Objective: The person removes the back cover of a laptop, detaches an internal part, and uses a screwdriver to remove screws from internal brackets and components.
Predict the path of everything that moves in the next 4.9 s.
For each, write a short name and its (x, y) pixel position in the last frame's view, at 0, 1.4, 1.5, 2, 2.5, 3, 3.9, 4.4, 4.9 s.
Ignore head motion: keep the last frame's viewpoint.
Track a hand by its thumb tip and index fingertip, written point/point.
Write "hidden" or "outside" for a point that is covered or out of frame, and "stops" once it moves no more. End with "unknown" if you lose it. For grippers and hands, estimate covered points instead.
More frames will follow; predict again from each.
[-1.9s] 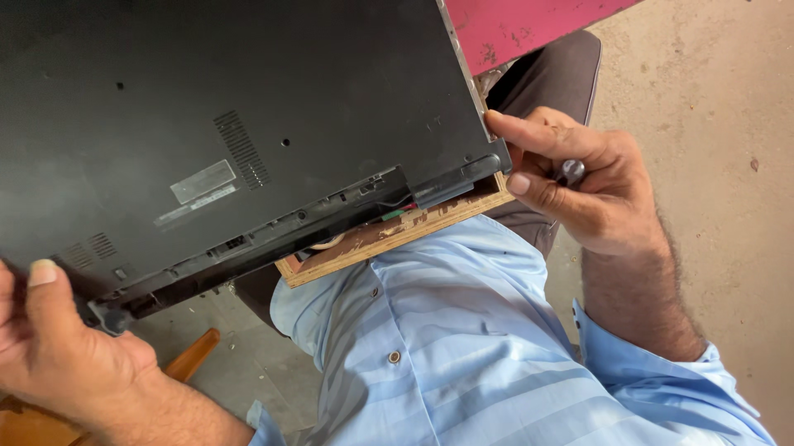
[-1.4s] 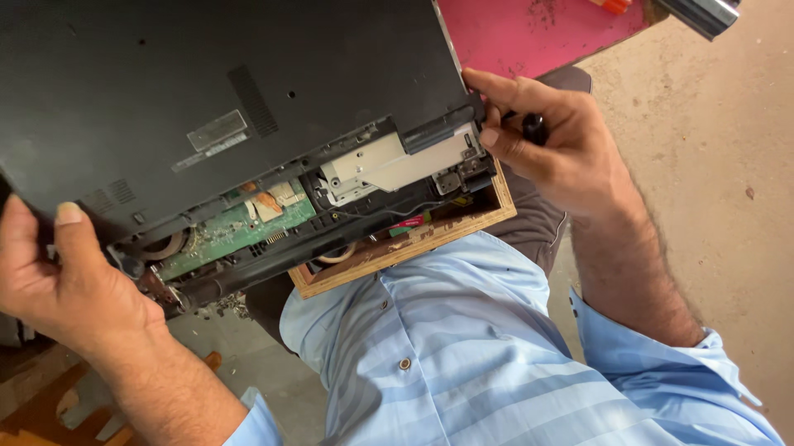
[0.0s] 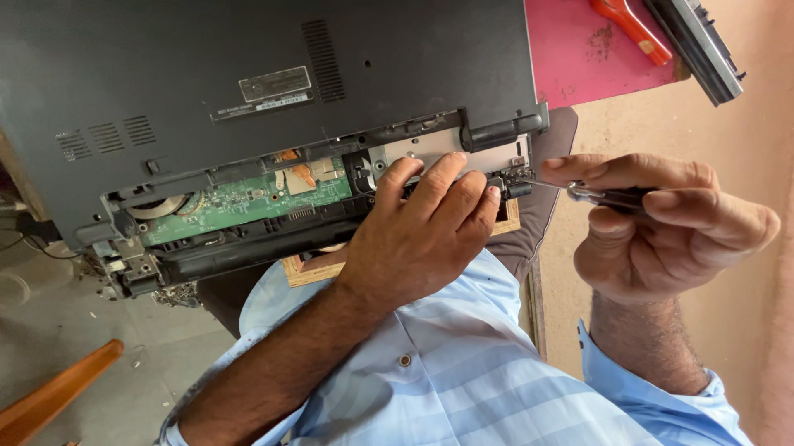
screwdriver with clear and black handle: (589, 193) (567, 176) (558, 182) (561, 194) (581, 175) (567, 169) (558, 175) (570, 173) (559, 182)
left hand: (484, 215)/(487, 191) (492, 206)/(484, 189) (491, 195)/(489, 179) (499, 187)/(489, 190) (497, 188)/(498, 171) (491, 186)/(498, 167) (493, 183)/(493, 178) (494, 179)/(491, 179) (489, 178)/(487, 181)
right hand: (601, 201)/(656, 184) (572, 193)/(583, 166) (569, 209)/(577, 175) (570, 216)/(571, 178) (588, 203)/(606, 161) (580, 188)/(588, 149) (579, 199)/(575, 161) (574, 211)/(573, 157) (575, 220)/(553, 164)

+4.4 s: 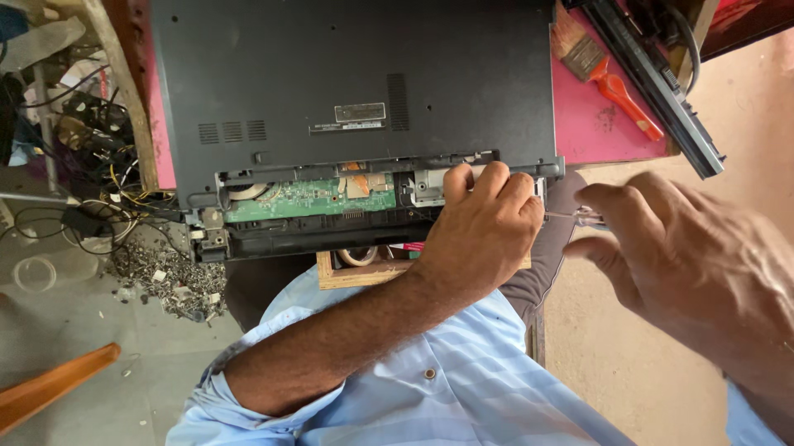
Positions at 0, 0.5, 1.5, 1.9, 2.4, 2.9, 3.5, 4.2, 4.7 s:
screwdriver with clear and black handle: (586, 218) (578, 221) (623, 238) (603, 227) (587, 224) (562, 223) (555, 223) (620, 225) (667, 246)
left hand: (520, 218)/(517, 218) (515, 217)/(514, 219) (523, 233)/(527, 204) (513, 224)/(522, 203) (513, 221)/(520, 203) (511, 223)/(520, 207) (508, 222)/(516, 214) (510, 220)/(512, 205) (501, 224)/(499, 215)
right hand: (587, 250)/(589, 205) (589, 255)/(576, 205) (630, 243)/(648, 237) (598, 238)/(622, 229) (588, 242)/(603, 227) (579, 248)/(583, 218) (581, 252)/(573, 211) (625, 240)/(629, 224) (690, 264)/(711, 252)

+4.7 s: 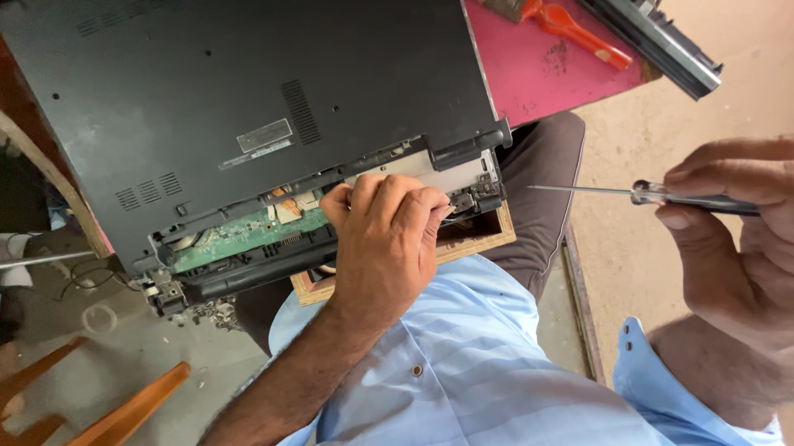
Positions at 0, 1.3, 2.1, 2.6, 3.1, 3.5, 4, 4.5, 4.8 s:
screwdriver with clear and black handle: (645, 192) (599, 209) (578, 219) (548, 219) (494, 213) (487, 212) (489, 209) (495, 228) (512, 221)
left hand: (451, 208)/(443, 201) (452, 210)/(449, 206) (447, 209)/(452, 204) (453, 209)/(456, 203) (452, 213)/(452, 203) (454, 213)/(452, 203) (443, 231)/(442, 218) (327, 316)/(322, 311) (217, 277)/(217, 277)
right hand: (678, 207)/(696, 191) (601, 213)/(632, 195) (583, 218)/(603, 203) (558, 223)/(570, 211) (550, 234)/(519, 208) (535, 238)/(514, 212) (492, 221)/(481, 180) (503, 233)/(490, 178) (542, 218)/(503, 163)

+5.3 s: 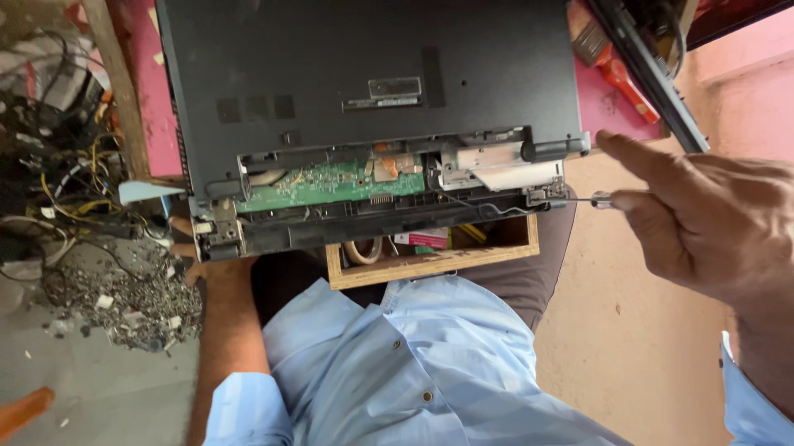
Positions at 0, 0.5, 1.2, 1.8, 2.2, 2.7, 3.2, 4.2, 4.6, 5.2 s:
screwdriver with clear and black handle: (603, 199) (620, 200) (615, 194) (617, 189) (604, 203) (604, 193) (577, 192) (602, 174) (609, 167) (600, 163)
left hand: (247, 178)/(232, 173) (231, 164)/(219, 168) (232, 173)/(222, 187) (208, 216)/(199, 239) (423, 289)/(406, 260) (590, 208)/(588, 177) (584, 211)/(584, 187) (593, 213)/(575, 188) (592, 211)/(577, 187) (587, 201)/(576, 185)
right hand: (630, 186)/(609, 147) (649, 189)/(619, 148) (639, 179)/(617, 136) (640, 171)/(617, 136) (625, 186)/(593, 148) (604, 218)/(617, 174) (599, 216)/(612, 188) (671, 192)/(652, 163) (670, 180)/(658, 170) (645, 175)/(628, 158)

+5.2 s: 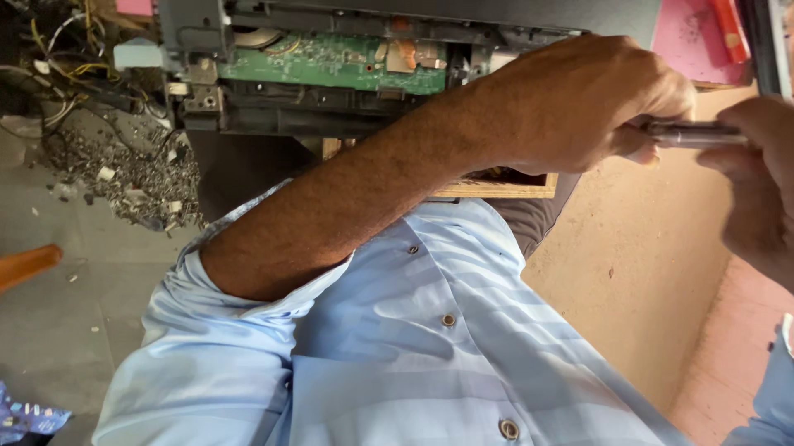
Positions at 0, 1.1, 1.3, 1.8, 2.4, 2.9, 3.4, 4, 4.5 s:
screwdriver with clear and black handle: (672, 133) (658, 171) outside (712, 90) (747, 66) (726, 61) stops
thin black laptop cable: (550, 155) (550, 155) (550, 155) (550, 155) (550, 155) (550, 155) (562, 160) (537, 159) (533, 149)
left hand: (653, 167)/(646, 145) (646, 170)/(678, 96) (423, 47)/(415, 3) (157, 55)/(143, 39) (231, 31)/outside (491, 193)/(511, 157) (524, 168)/(525, 153) (498, 179)/(509, 167) (480, 154)/(494, 139)
right hand: (710, 163)/(699, 139) (680, 182)/(688, 159) (708, 205)/(732, 192) (670, 126)/(689, 120) (693, 116)/(708, 108) (589, 185)/(598, 170) (543, 195)/(560, 179) (539, 201)/(534, 178) (543, 194)/(540, 170)

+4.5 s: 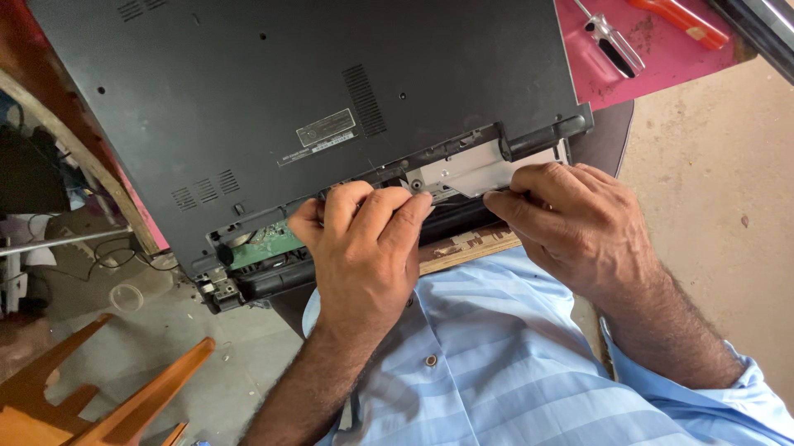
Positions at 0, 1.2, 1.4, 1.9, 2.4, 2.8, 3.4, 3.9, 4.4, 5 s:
thin black laptop cable: (459, 199) (466, 197) (476, 193) (460, 188) (446, 190) (447, 190) (446, 192) (497, 189) hidden hidden
left hand: (424, 213)/(425, 199) (440, 224)/(451, 194) (441, 229)/(453, 197) (451, 240)/(473, 194) (441, 236)/(466, 188) (440, 238)/(460, 198) (439, 234)/(462, 196) (467, 235)/(476, 192) (477, 245)/(494, 206) (442, 258)/(451, 233)
right hand: (512, 214)/(492, 200) (511, 213)/(488, 199) (512, 189)/(515, 184) (535, 202)/(508, 188) (538, 204)/(505, 191) (523, 200)/(523, 185) (518, 203)/(507, 189) (530, 198)/(512, 186) (579, 196)/(593, 173) (559, 188)/(573, 159)

